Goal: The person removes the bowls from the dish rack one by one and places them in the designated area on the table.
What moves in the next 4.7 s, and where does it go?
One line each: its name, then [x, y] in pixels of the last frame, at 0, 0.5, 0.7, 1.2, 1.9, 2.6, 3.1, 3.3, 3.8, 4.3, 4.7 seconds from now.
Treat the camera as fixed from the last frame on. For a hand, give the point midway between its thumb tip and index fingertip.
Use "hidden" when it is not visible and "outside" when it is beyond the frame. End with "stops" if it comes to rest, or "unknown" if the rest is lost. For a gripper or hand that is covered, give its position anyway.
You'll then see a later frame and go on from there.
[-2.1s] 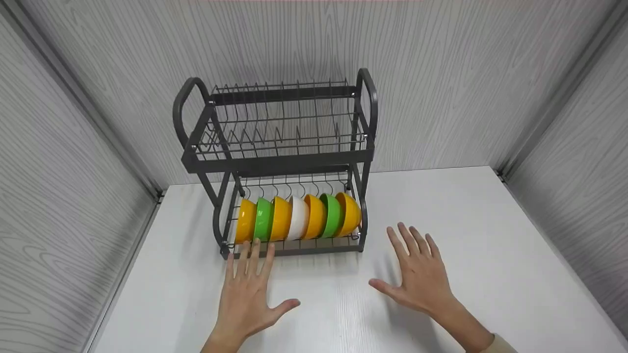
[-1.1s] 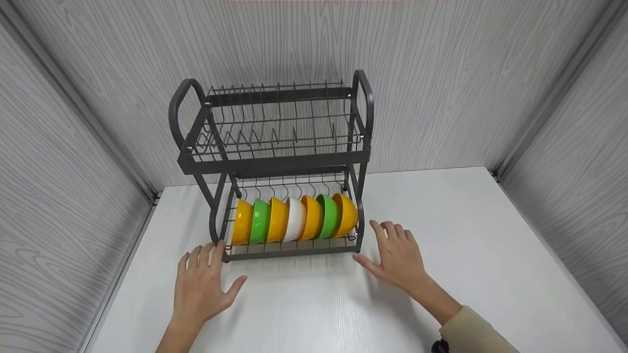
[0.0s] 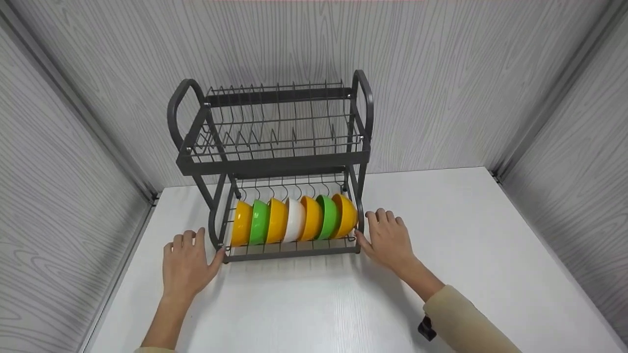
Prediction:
black two-tier dish rack: [279, 165] [279, 165] [279, 165] [278, 166] [280, 166] [282, 165] [284, 164] [286, 165] [288, 163] stops

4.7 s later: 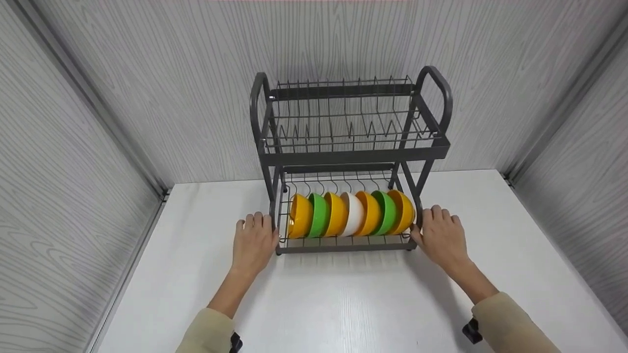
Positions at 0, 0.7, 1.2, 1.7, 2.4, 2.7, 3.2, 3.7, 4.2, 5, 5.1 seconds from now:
right hand: [417, 219] [417, 219] [418, 219] [417, 220] [408, 216] [404, 214] [397, 212] [394, 211] stops

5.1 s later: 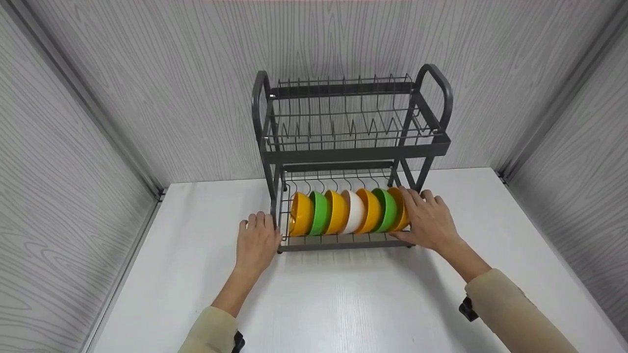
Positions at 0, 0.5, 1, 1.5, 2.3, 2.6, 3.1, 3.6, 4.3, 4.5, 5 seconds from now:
right hand: [390, 206] [390, 206] [390, 205] [390, 205] [389, 203] [388, 203] [389, 200] [388, 200] [389, 193] [390, 192] [394, 190]

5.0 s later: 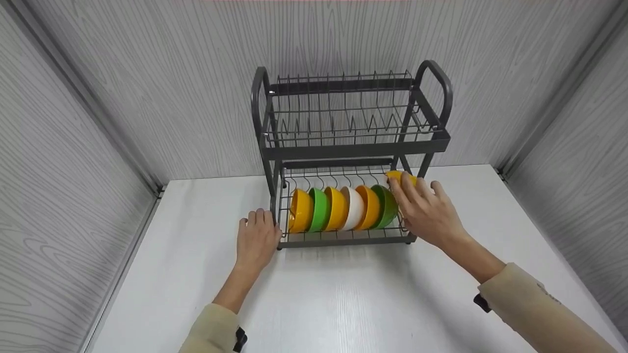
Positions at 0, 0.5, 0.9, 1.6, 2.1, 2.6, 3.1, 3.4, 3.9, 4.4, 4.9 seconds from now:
orange plastic bowl: [403, 195] [405, 198] [406, 204] [403, 219] [399, 230] [396, 239] [391, 248] [390, 255] [387, 264] [383, 271] [378, 277]
left hand: [268, 217] [268, 217] [268, 217] [268, 217] [267, 217] [271, 220] [304, 237] [325, 252] [347, 266] [354, 272] [360, 275]
right hand: [394, 186] [400, 193] [403, 201] [399, 217] [397, 229] [394, 238] [392, 246] [392, 252] [388, 259] [383, 266] [379, 272]

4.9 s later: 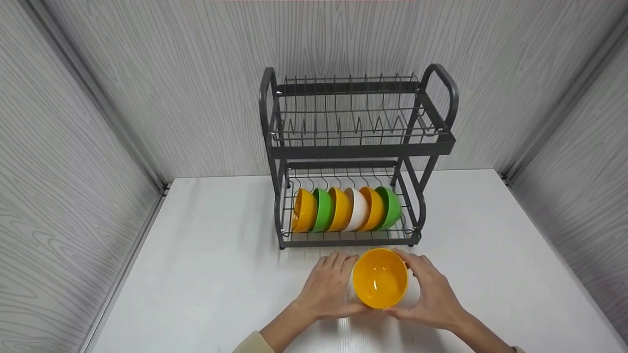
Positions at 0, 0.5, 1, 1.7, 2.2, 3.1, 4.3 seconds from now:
orange plastic bowl: [381, 278] [381, 281] [388, 283] [397, 284] [403, 282] [410, 281] [410, 283]
left hand: [362, 276] [364, 279] [369, 280] [376, 279] [381, 278] [388, 276] [389, 279]
right hand: [381, 273] [382, 275] [389, 277] [397, 278] [403, 278] [410, 276] [411, 279]

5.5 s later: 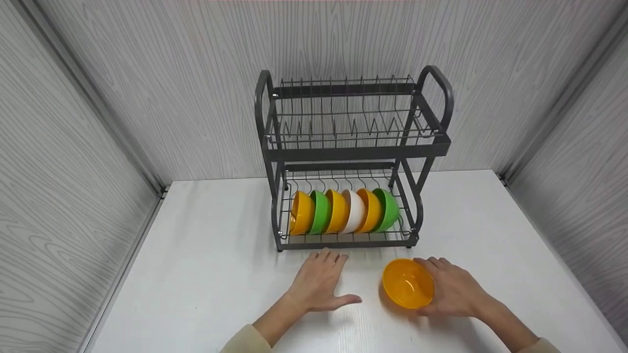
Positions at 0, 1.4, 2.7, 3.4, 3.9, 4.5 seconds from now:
left hand: [349, 272] [280, 236] [269, 218] stops
right hand: [409, 280] [402, 248] [388, 217] [380, 210] [377, 207] [376, 206]

